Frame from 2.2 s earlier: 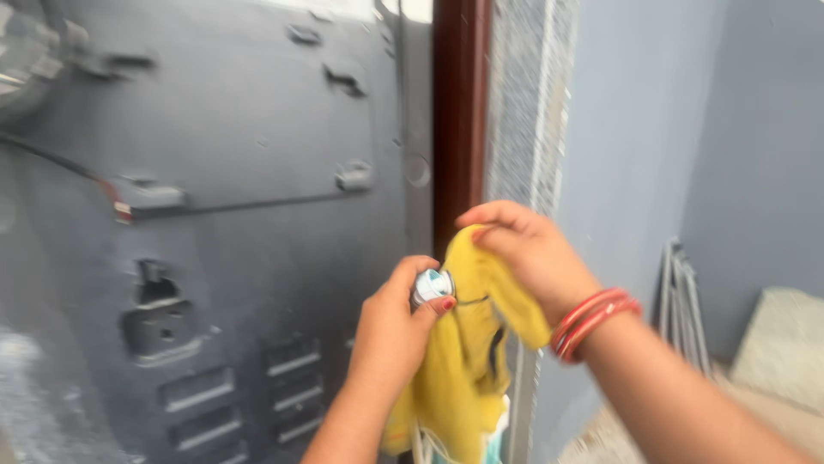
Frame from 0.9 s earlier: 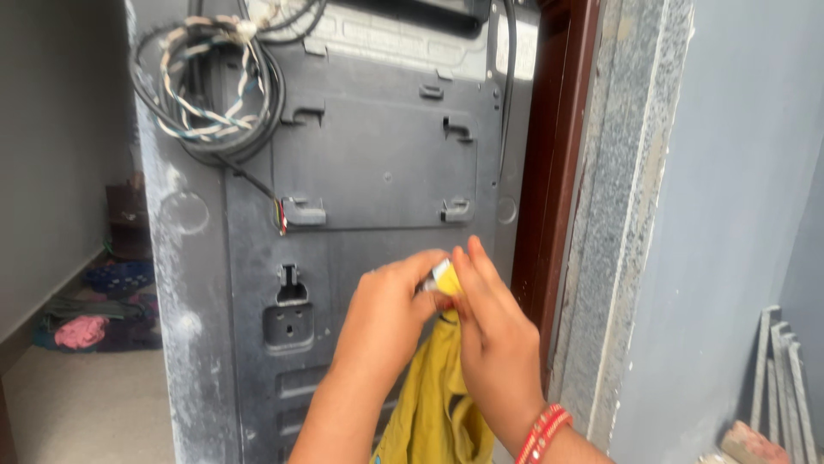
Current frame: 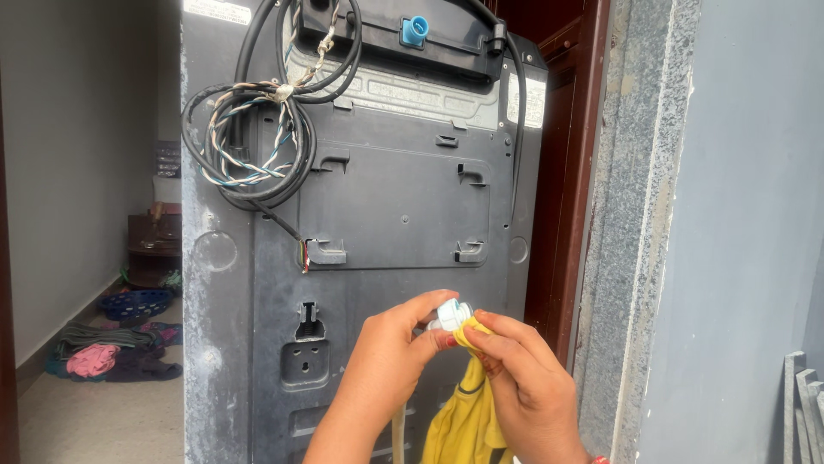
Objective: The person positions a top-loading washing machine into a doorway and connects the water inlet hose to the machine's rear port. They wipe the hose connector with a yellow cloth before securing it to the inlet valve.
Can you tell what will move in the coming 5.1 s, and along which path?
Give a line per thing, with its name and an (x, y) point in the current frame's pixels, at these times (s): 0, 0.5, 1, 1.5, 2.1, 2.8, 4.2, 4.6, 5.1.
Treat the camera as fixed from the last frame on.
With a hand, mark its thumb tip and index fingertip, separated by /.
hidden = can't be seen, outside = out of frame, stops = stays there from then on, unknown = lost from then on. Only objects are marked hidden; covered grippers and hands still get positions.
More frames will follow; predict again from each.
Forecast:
yellow cloth: (466, 415) (484, 396) (466, 415) (465, 405) (476, 418) (482, 416) (445, 421) (455, 427) (462, 443)
white inlet hose with blue connector: (451, 316) (458, 326) (427, 304) (439, 319) (451, 326) (431, 331) (434, 328) (449, 326) (454, 335)
left hand: (453, 335)/(450, 298) (460, 345)/(460, 304) (436, 326)/(432, 287) (444, 327)/(444, 300) (445, 309)/(447, 305) (422, 320)/(439, 308) (447, 347)/(434, 321) (442, 343)/(441, 312) (450, 356)/(457, 320)
right hand: (479, 351)/(471, 329) (498, 322)/(488, 303) (465, 339)/(462, 315) (478, 331)/(471, 307) (435, 350)/(450, 311) (437, 353)/(442, 297) (456, 357)/(452, 323) (471, 335)/(472, 323) (484, 363)/(477, 347)

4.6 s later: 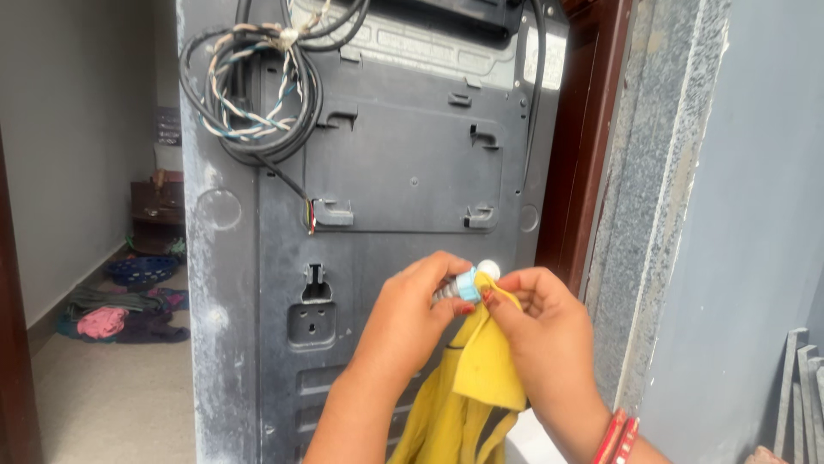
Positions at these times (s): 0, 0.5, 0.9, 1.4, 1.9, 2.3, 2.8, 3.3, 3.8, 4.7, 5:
yellow cloth: (471, 384) (488, 395) (511, 382) (526, 391) (533, 389) (491, 382) (565, 398) (619, 440) stops
white inlet hose with blue connector: (467, 285) (472, 294) (478, 303) (486, 328) (489, 309) (468, 281) (500, 310) (526, 333) (513, 311) (495, 297) (492, 289)
left hand: (460, 302)/(460, 271) (468, 315)/(475, 280) (473, 324)/(479, 293) (480, 339)/(485, 318) (487, 331)/(495, 293) (473, 298)/(467, 268) (501, 323)/(496, 294) (521, 347)/(514, 316) (486, 328)/(488, 304) (497, 313)/(500, 289) (492, 302)/(486, 284)
right hand: (489, 294)/(491, 283) (503, 322)/(496, 306) (525, 324)/(513, 307) (512, 310)/(496, 300) (523, 300)/(508, 296) (512, 311)/(496, 308) (580, 324)/(585, 306) (534, 294)/(510, 295) (492, 330)/(491, 296) (515, 303)/(503, 280) (520, 298)/(509, 271)

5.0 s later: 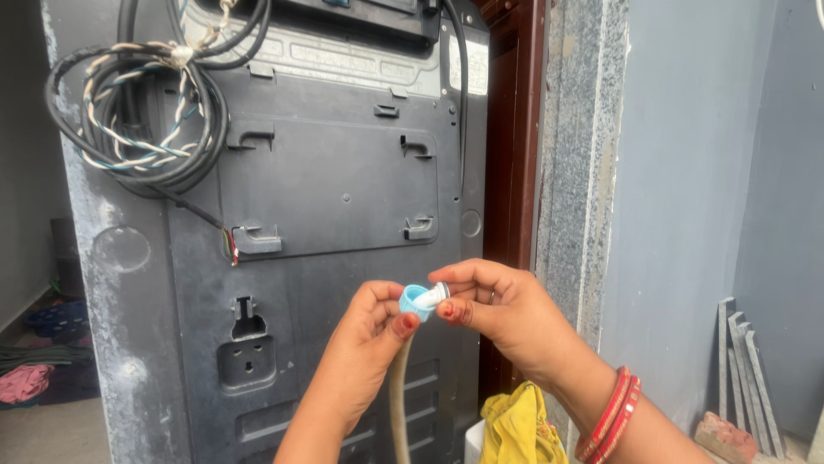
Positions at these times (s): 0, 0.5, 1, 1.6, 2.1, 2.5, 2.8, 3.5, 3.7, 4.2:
white inlet hose with blue connector: (417, 302) (449, 324) (450, 314) (449, 337) (444, 338) (446, 346) (439, 340) (431, 342) (428, 345) (420, 339)
left hand: (419, 314)/(413, 297) (439, 352)/(437, 336) (437, 348)/(432, 332) (424, 355)/(430, 341) (416, 357)/(424, 339) (417, 364)/(427, 343) (416, 358)/(420, 341) (408, 360)/(413, 344) (401, 358)/(410, 345) (400, 353)/(402, 344)
right hand: (442, 307)/(431, 281) (421, 359)/(418, 292) (441, 332)/(436, 310) (435, 332)/(440, 316) (435, 314)/(439, 336) (442, 332)/(438, 334) (449, 310)/(447, 340) (439, 327)/(432, 342) (432, 326)/(433, 339) (438, 314)/(433, 319)

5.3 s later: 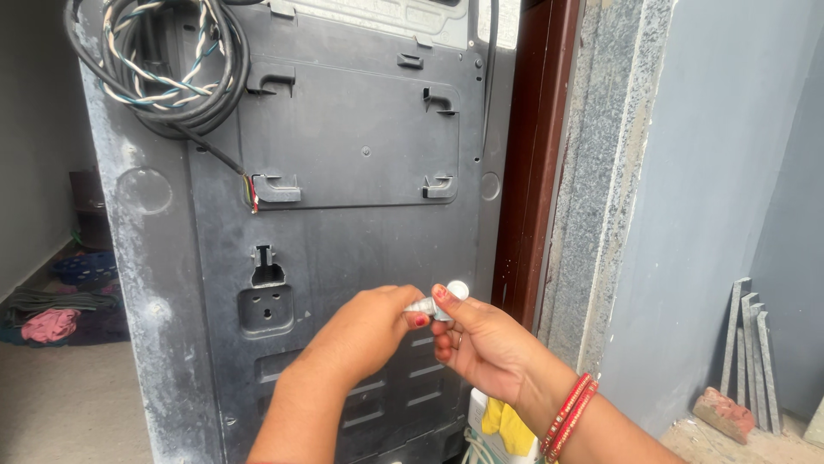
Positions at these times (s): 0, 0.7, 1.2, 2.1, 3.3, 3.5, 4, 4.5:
white inlet hose with blue connector: (440, 305) (418, 297) (424, 311) (427, 313) (382, 266) (381, 261) (401, 276) (369, 345)
left hand: (415, 316)/(415, 313) (398, 306)/(400, 305) (398, 322)/(406, 307) (404, 318)/(416, 306) (381, 270)/(381, 258) (382, 262)/(381, 254) (377, 286)/(375, 311) (361, 328)/(327, 347)
right hand: (440, 285)/(440, 310) (443, 274)/(437, 274) (425, 291)/(433, 286) (406, 343)/(421, 304) (401, 274)/(394, 255) (399, 269)/(392, 248) (393, 305)/(393, 272) (375, 343)/(355, 313)

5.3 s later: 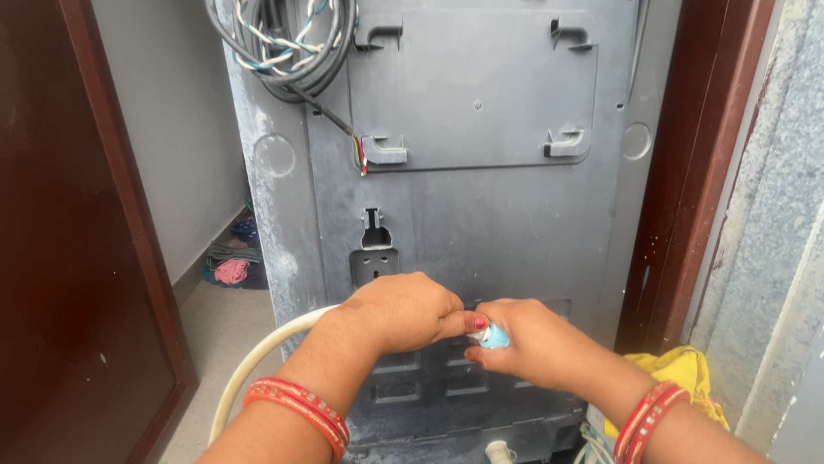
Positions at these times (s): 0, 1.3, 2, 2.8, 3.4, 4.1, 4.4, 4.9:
white inlet hose with blue connector: (492, 336) (485, 342) (506, 358) (501, 271) (474, 215) outside outside outside
left hand: (483, 323)/(452, 332) (479, 340)/(437, 337) (479, 355)/(445, 341) (487, 286)/(487, 254) (470, 238)/(450, 207) outside outside outside
right hand: (466, 356)/(475, 337) (471, 366)/(476, 352) (505, 398)/(496, 381) (569, 212)/(559, 192) (499, 223)/(487, 213) outside outside outside

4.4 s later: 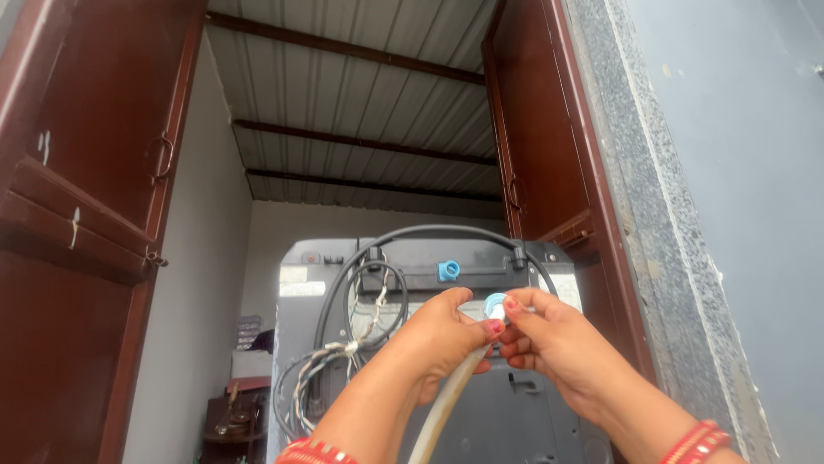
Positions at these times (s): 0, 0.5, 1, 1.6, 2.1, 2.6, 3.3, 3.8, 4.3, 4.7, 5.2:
white inlet hose with blue connector: (497, 309) (481, 240) (491, 220) (484, 237) (471, 241) (465, 242) (459, 246) (458, 310) (461, 244) (458, 241) (464, 291)
left hand: (499, 324)/(474, 298) (478, 236)/(479, 234) (450, 247)/(451, 227) (430, 258)/(439, 246) (425, 257)/(442, 245) (421, 267)/(438, 250) (424, 261)/(441, 250) (424, 260)/(442, 248) (425, 260)/(440, 249) (419, 261)/(437, 243) (419, 262)/(439, 239)
right hand: (510, 305)/(501, 312) (463, 253)/(486, 229) (485, 222)/(494, 220) (480, 242)/(490, 227) (471, 249)/(479, 233) (464, 245)/(471, 227) (468, 254)/(473, 245) (451, 244)/(463, 243) (463, 225)/(474, 252) (456, 251)/(465, 230) (461, 240)/(461, 237)

